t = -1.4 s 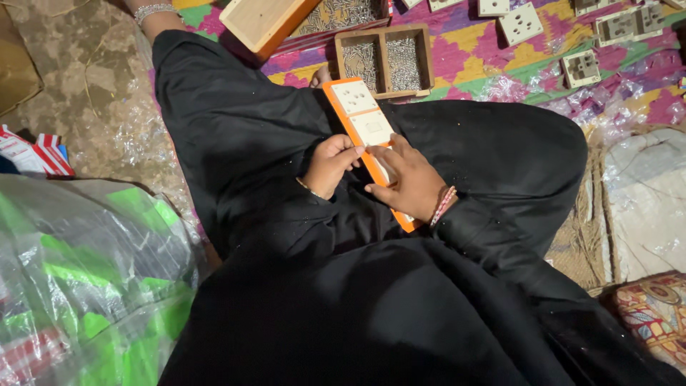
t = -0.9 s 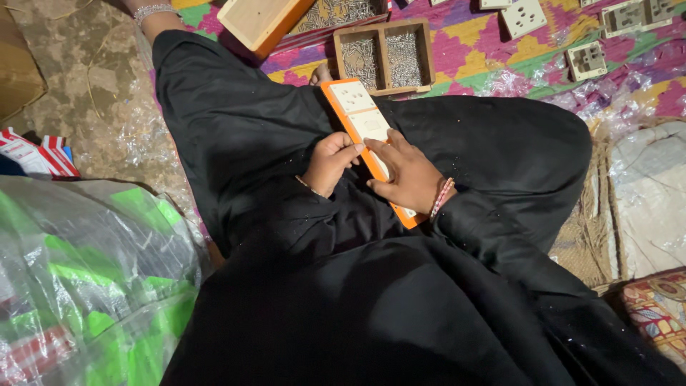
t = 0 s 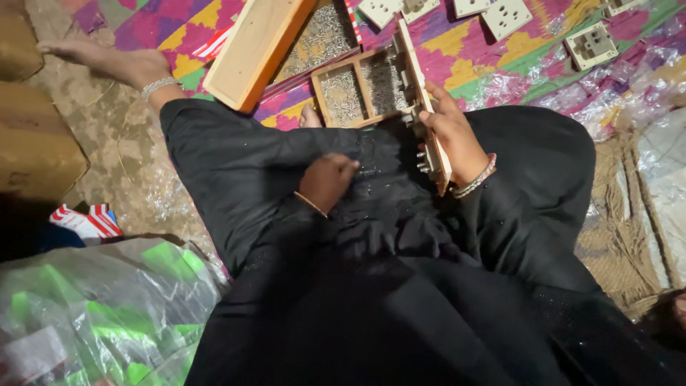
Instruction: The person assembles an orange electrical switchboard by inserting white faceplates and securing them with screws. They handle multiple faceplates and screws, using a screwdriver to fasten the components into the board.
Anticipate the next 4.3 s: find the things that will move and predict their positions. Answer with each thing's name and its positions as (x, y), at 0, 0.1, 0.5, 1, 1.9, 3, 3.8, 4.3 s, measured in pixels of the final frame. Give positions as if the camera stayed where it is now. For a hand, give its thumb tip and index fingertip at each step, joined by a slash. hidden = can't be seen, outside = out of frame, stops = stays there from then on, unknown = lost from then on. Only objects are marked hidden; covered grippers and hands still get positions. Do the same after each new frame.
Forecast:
orange switchboard panel with white sockets: (421, 105) (424, 101) (428, 99) (425, 94) (392, 113) (392, 117) (390, 118) (416, 87)
left hand: (356, 164)/(350, 169) (357, 144)/(352, 147) (378, 102)/(379, 100) (378, 101)/(378, 96) (374, 96)/(375, 92) (372, 107)/(383, 97) (370, 104)/(382, 95) (359, 104)/(359, 101)
right hand: (423, 116)/(419, 82) (427, 111)/(423, 79) (432, 105)/(432, 79) (434, 102)/(428, 76) (406, 116)/(387, 93) (404, 117)/(387, 98) (402, 116)/(387, 97) (428, 99)/(421, 74)

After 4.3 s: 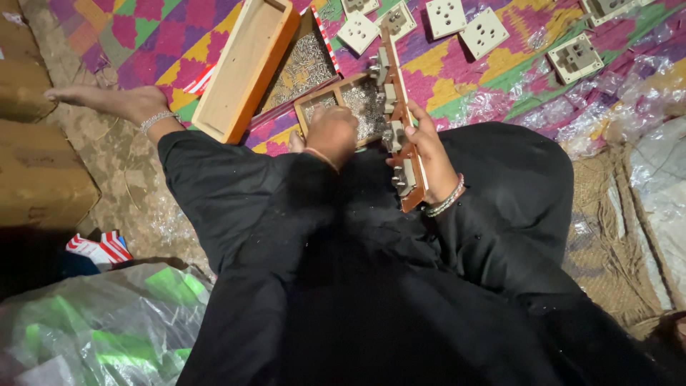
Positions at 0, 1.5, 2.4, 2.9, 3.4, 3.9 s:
orange switchboard panel with white sockets: (399, 116) (401, 124) (382, 134) (383, 135) (386, 131) (380, 130)
left hand: (351, 129)/(352, 125) (376, 123)/(373, 122) (360, 142)/(359, 137) (361, 142)/(362, 138) (363, 149)/(366, 136) (359, 139)/(359, 139)
right hand: (410, 128)/(406, 102) (418, 125)/(409, 101) (414, 133)/(375, 133) (413, 134)/(375, 135) (418, 134)/(384, 130) (417, 138)/(373, 135)

